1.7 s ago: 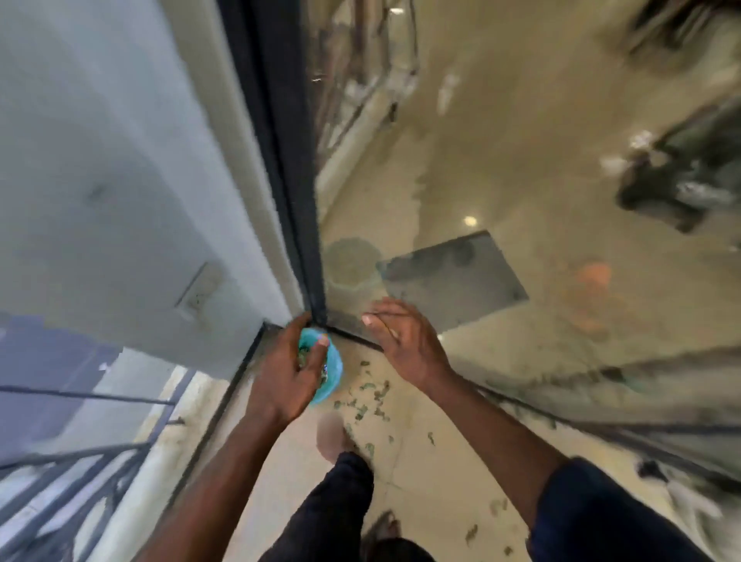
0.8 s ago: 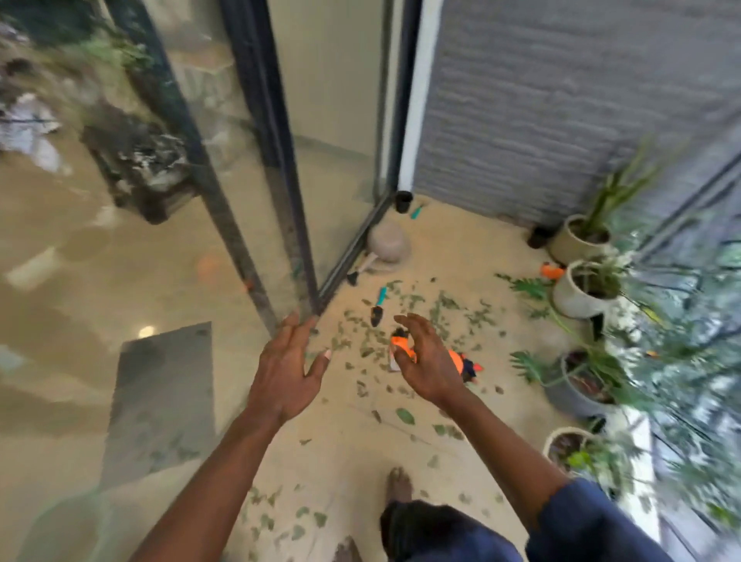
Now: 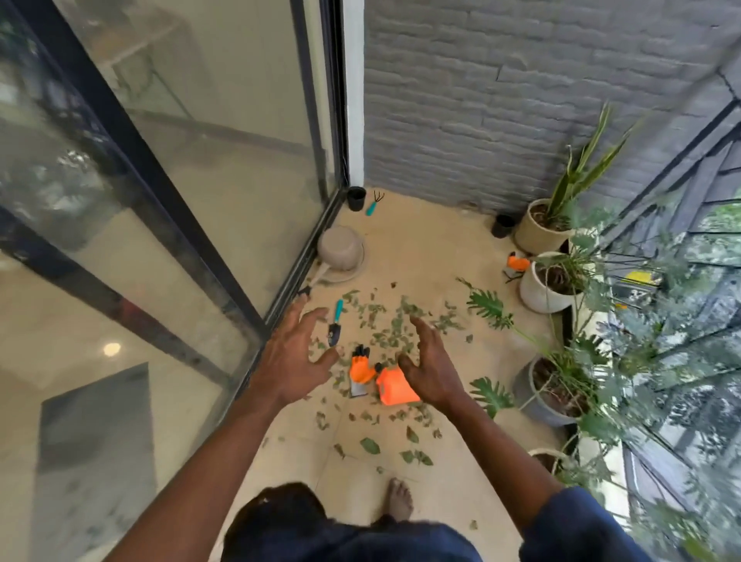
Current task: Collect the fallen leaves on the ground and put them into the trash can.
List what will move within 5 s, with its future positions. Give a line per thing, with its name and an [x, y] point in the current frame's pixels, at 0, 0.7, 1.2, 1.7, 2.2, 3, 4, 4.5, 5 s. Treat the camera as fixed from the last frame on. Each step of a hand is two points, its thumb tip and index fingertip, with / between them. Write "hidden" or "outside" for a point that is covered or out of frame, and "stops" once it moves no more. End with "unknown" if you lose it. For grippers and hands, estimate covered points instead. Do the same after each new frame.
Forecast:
beige watering can: [340, 250] [340, 250] [340, 250] [340, 250] [340, 250] [340, 250] [339, 251] [328, 247] [317, 242]
left hand: [336, 349]/[327, 309] [325, 217]/[319, 197] [354, 163]/[346, 148] [391, 113]/[378, 122] [387, 111]/[373, 114] [391, 189]/[377, 198] [347, 277]/[354, 271] unknown
right hand: [400, 355]/[414, 317] [373, 231]/[387, 215] [401, 174]/[414, 162] [420, 135]/[419, 125] [416, 110]/[410, 102] [402, 182]/[384, 179] [376, 262]/[365, 259] unknown

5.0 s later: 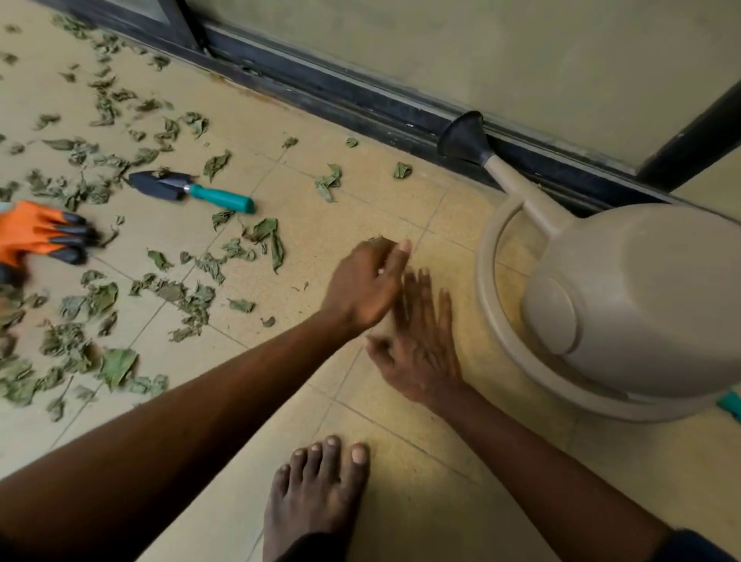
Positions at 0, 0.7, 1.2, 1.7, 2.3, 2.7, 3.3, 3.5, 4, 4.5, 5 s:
trowel with teal handle: [189, 190] [189, 190] [189, 190] [189, 190] [189, 190] [186, 188] [268, 143] [291, 148] [289, 156] stops
large handful of fallen leaves: [145, 307] [145, 307] [145, 307] [145, 307] [145, 307] [145, 307] [145, 307] [145, 307] [145, 307] [145, 307] [185, 286]
left hand: [404, 238]/[403, 253] [256, 288]/[241, 260] [242, 288]/[225, 254] [241, 289]/[223, 259] [222, 180]/[218, 217] [214, 176]/[202, 202] [278, 153]/[276, 168] [300, 155]/[277, 158] [239, 247]/[228, 228] [339, 391]/[349, 333] [177, 349]/[141, 323]
right hand: [369, 332]/[399, 282] [357, 196]/[386, 159] [305, 174]/[314, 145] [257, 183]/[262, 158] [300, 241]/[303, 207] [299, 236]/[302, 209] [301, 239]/[301, 201] [303, 240]/[305, 204] [296, 259]/[300, 209] [326, 260]/[328, 223] [234, 293]/[256, 243]

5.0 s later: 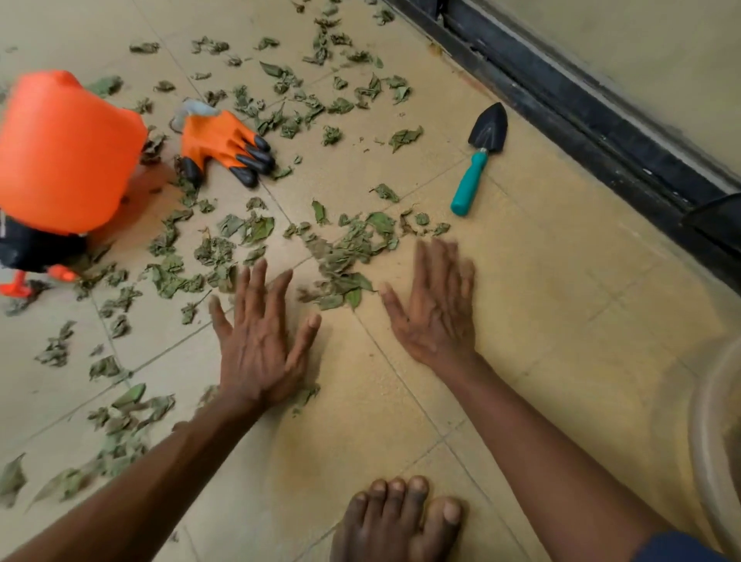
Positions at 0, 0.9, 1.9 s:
large handful of fallen leaves: [344, 255] [310, 263] [341, 274]
left hand: [317, 315]/[289, 271] [281, 287]/[231, 265] [430, 163]/[416, 118]
right hand: [386, 282]/[423, 238] [360, 269]/[395, 220] [358, 264]/[396, 220]

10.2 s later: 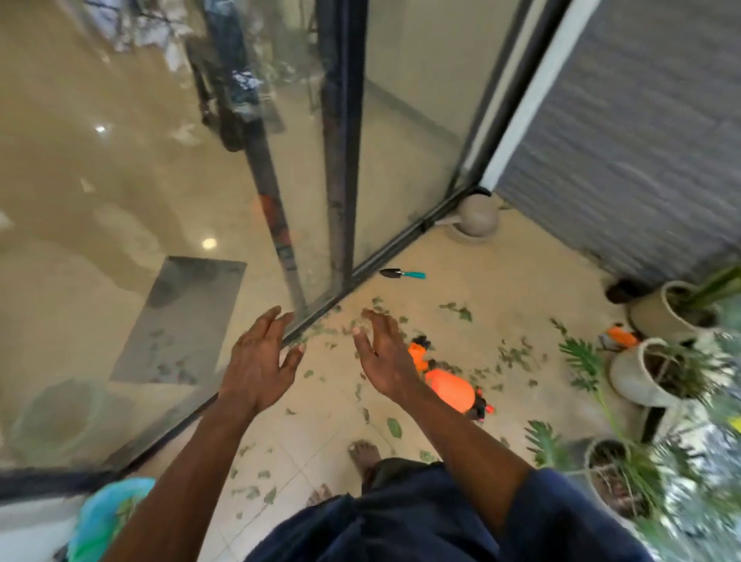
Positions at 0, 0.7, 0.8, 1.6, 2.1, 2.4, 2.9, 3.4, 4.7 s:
small handful of fallen leaves: [513, 356] [513, 356] [513, 356] [513, 356] [513, 356] [513, 356] [513, 356] [513, 356] [509, 371]
left hand: [299, 345]/[290, 317] [405, 300]/[404, 282] [420, 288]/[420, 271] [464, 283]/[469, 270] [450, 312]/[452, 295] [471, 330]/[474, 315] [478, 318]/[483, 304] [471, 336]/[473, 319] [518, 361]/[531, 358]
right hand: [358, 329]/[366, 311] [463, 322]/[473, 319] [480, 316]/[489, 313] [493, 322]/[504, 326] [475, 342]/[492, 343] [482, 348]/[495, 347] [484, 347]/[495, 346] [508, 366]/[521, 370] [512, 373]/[525, 381]

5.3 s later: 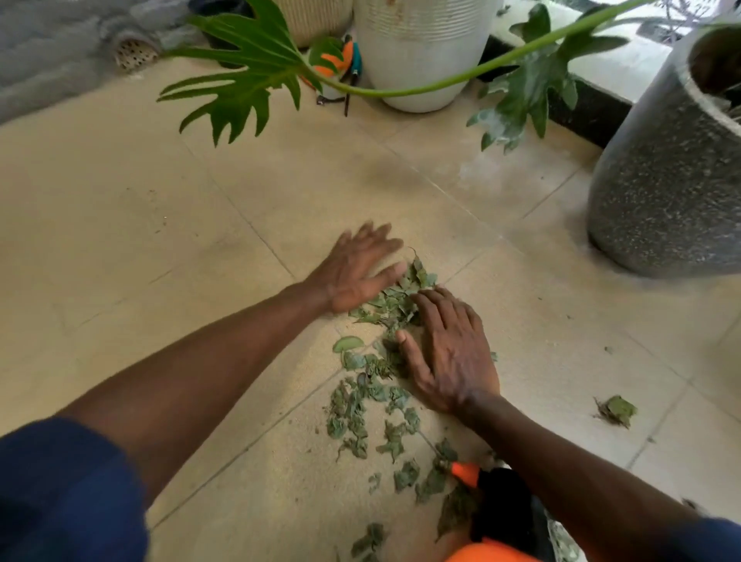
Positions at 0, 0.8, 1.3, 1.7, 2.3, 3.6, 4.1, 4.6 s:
small handful of fallen leaves: [384, 330] [365, 345] [359, 367] [359, 381] [367, 327] hidden hidden hidden
left hand: [404, 267]/[400, 240] [350, 344]/[329, 297] [303, 361]/[281, 311] [321, 360]/[297, 309] [341, 337]/[333, 304] unknown
right hand: [399, 328]/[416, 296] [372, 330]/[392, 288] [313, 365]/[302, 321] [351, 431]/[338, 328] [353, 300]/[359, 330] unknown

